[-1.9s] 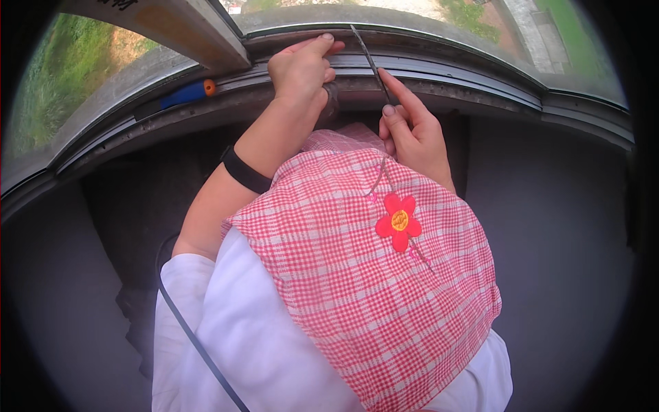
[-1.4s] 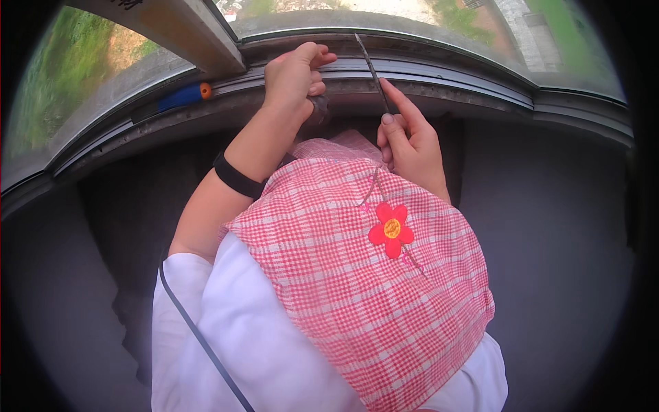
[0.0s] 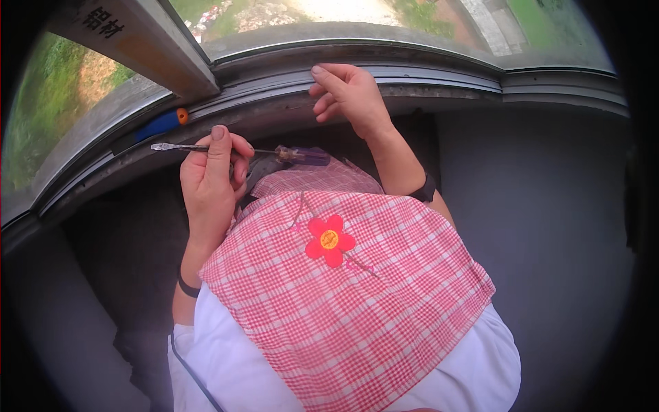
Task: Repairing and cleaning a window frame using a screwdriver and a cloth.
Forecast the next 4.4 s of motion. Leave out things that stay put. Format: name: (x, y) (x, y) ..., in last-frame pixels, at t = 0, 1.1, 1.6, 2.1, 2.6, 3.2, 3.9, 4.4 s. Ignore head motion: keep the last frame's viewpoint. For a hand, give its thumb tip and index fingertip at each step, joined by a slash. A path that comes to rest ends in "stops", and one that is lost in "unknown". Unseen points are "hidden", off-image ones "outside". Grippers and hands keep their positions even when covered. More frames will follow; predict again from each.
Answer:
flathead screwdriver with purple handle: (247, 151) (260, 158) (260, 158) (220, 165) (246, 155) hidden hidden (276, 135)
grey cloth: (259, 170) (268, 176) (265, 177) (225, 185) (255, 169) hidden hidden (285, 150)
strip of protective film: hidden hidden hidden hidden hidden hidden (363, 58) (373, 44)
left hand: (219, 128)/(246, 149) (230, 135)/(255, 158) (234, 133)/(260, 159) (189, 145)/(214, 167) (220, 132)/(241, 156) unknown
right hand: (315, 68)/(312, 73) (330, 66)/(328, 75) (323, 55)/(320, 65) (377, 108)/(380, 118) (344, 78)/(349, 81) (361, 52)/(360, 63) (379, 72)/(376, 84) (384, 53)/(384, 64)

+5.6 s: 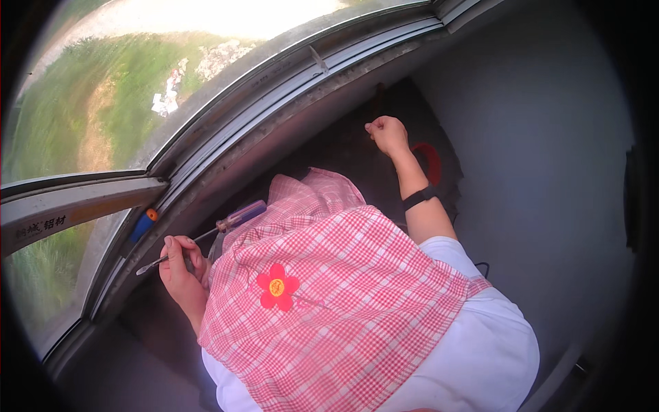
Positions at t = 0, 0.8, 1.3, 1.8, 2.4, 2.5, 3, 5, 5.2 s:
flathead screwdriver with purple handle: (204, 235) (194, 215) (194, 193) (220, 194) (220, 193) (219, 193) (215, 192) (230, 190) (224, 188)
grey cloth: (215, 249) (205, 230) (203, 210) (229, 208) (229, 207) (228, 207) (225, 205) (238, 205) (233, 203)
strip of protective film: (319, 61) (405, 39) (391, 125) hidden hidden hidden hidden hidden hidden
strip of protective film: hidden hidden hidden hidden hidden hidden hidden (380, 38) (397, 43)
left hand: (164, 235)/(187, 245) (156, 215)/(179, 226) (160, 187)/(179, 201) (180, 187)/(200, 201) (181, 187)/(202, 200) (181, 187)/(202, 201) (178, 186)/(199, 200) (191, 184)/(211, 197) (185, 184)/(205, 196)
right hand: (366, 126)/(370, 124) (431, 52)/(434, 61) (397, 129)/(401, 117) (344, 30)/(369, 38) (358, 39)/(361, 44) (349, 39)/(353, 43) (351, 45)/(353, 48) (376, 42)/(377, 46) (410, 50)/(411, 56)

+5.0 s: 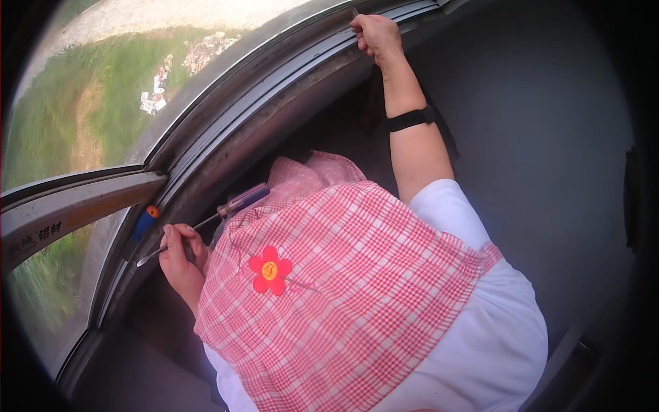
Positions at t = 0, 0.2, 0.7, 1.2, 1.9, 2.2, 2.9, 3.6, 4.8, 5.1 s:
flathead screwdriver with purple handle: (205, 221) (199, 220) (189, 216) (228, 222) (187, 201) (185, 164) (171, 179) stops
strip of protective film: (355, 14) (375, 18) (325, 1) (393, 2) (488, 33) hidden hidden hidden hidden hidden
left hand: (164, 223)/(187, 233) (159, 224)/(181, 232) (149, 220)/(171, 228) (176, 228)/(202, 237) (131, 203)/(157, 216) (89, 154)/(135, 190) (81, 173)/(118, 199) (86, 177)/(125, 202) (80, 174)/(121, 201) (78, 174)/(119, 201)
right hand: (348, 20)/(351, 24) (390, 24)/(392, 30) (421, 72)/(422, 70) (392, 4)/outside (488, 47)/(491, 47) (441, 53)/(443, 41) outside outside outside outside

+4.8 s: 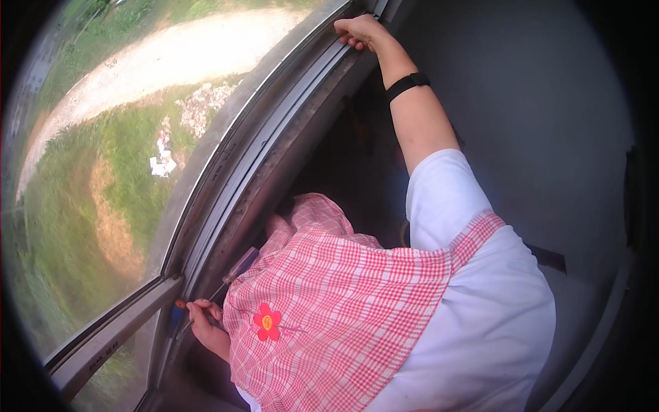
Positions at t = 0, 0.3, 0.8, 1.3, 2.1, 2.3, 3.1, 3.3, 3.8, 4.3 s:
strip of protective film: hidden hidden hidden hidden hidden (358, 21) (352, 6) (350, 3) (388, 18) hidden
right hand: (336, 30)/(341, 35) (335, 28)/(339, 35) (322, 27)/(332, 35) (345, 29)/(348, 33) (335, 36)/(343, 39) (358, 33)/(364, 38) (333, 21)/(341, 15) (357, 5)/(361, 9) (403, 25)/(405, 27) (372, 18)/(378, 9)

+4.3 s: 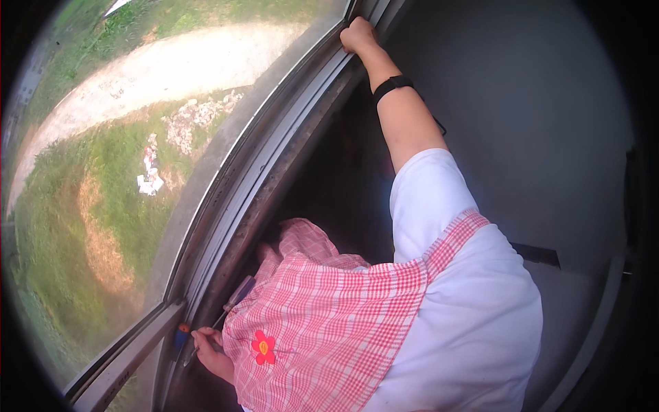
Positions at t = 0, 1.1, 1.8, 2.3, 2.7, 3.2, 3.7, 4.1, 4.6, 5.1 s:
flathead screwdriver with purple handle: (220, 317) (222, 319) (219, 318) (222, 307) (232, 288) (217, 286) (216, 296) (210, 302) (197, 309) (198, 311)
strip of protective film: hidden hidden hidden hidden (304, 97) (311, 156) hidden hidden hidden hidden
left hand: (188, 333)/(207, 334) (191, 333)/(210, 334) (188, 333)/(207, 334) (190, 320)/(209, 321) (206, 297)/(220, 298) (192, 295)/(207, 297) (194, 302)/(208, 305) (190, 309)/(204, 312) (181, 313)/(193, 316) (182, 316)/(194, 318)
right hand: (345, 36)/(351, 26) (287, 62)/(293, 52) (284, 53)/(286, 46) (290, 63)/(295, 58) (297, 102)/(299, 95) (325, 159)/(325, 158) (263, 164)/(269, 155) (230, 171)/(241, 163) (194, 198)/(201, 197) (195, 202)/(199, 199)

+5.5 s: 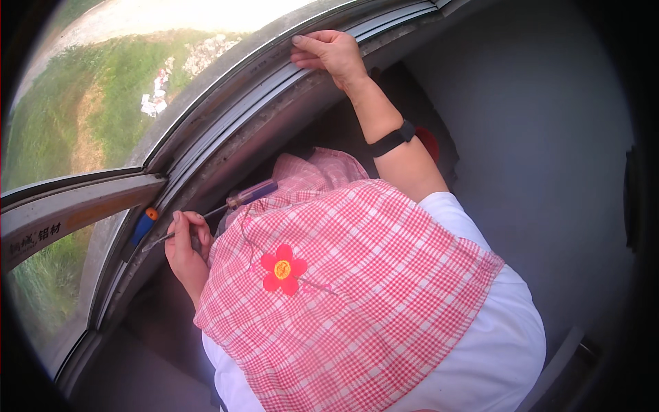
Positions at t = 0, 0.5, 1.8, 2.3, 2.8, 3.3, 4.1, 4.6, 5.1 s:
flathead screwdriver with purple handle: (213, 212) (204, 218) (171, 244) (138, 273) (145, 276) (136, 279) (147, 279) (155, 277) (145, 285)
grey cloth: hidden (209, 235) (167, 267) (152, 285) (158, 286) (145, 286) (159, 286) (164, 283) (160, 303)
left hand: (175, 211)/(197, 222) (170, 217)/(190, 226) (143, 240)/(166, 250) (117, 266)/(139, 278) (123, 272)/(143, 283) (118, 274)/(135, 283) (126, 277)/(144, 286) (132, 276)/(151, 285) (126, 284)/(143, 291)
right hand: (295, 39)/(296, 42) (270, 47)/(270, 49) (273, 48)/(270, 51) (149, 171)/(157, 153) (139, 165)/(148, 157) (161, 221)/(169, 215) (149, 134)/(163, 122) (144, 151)/(153, 146) (128, 221)/(132, 213)

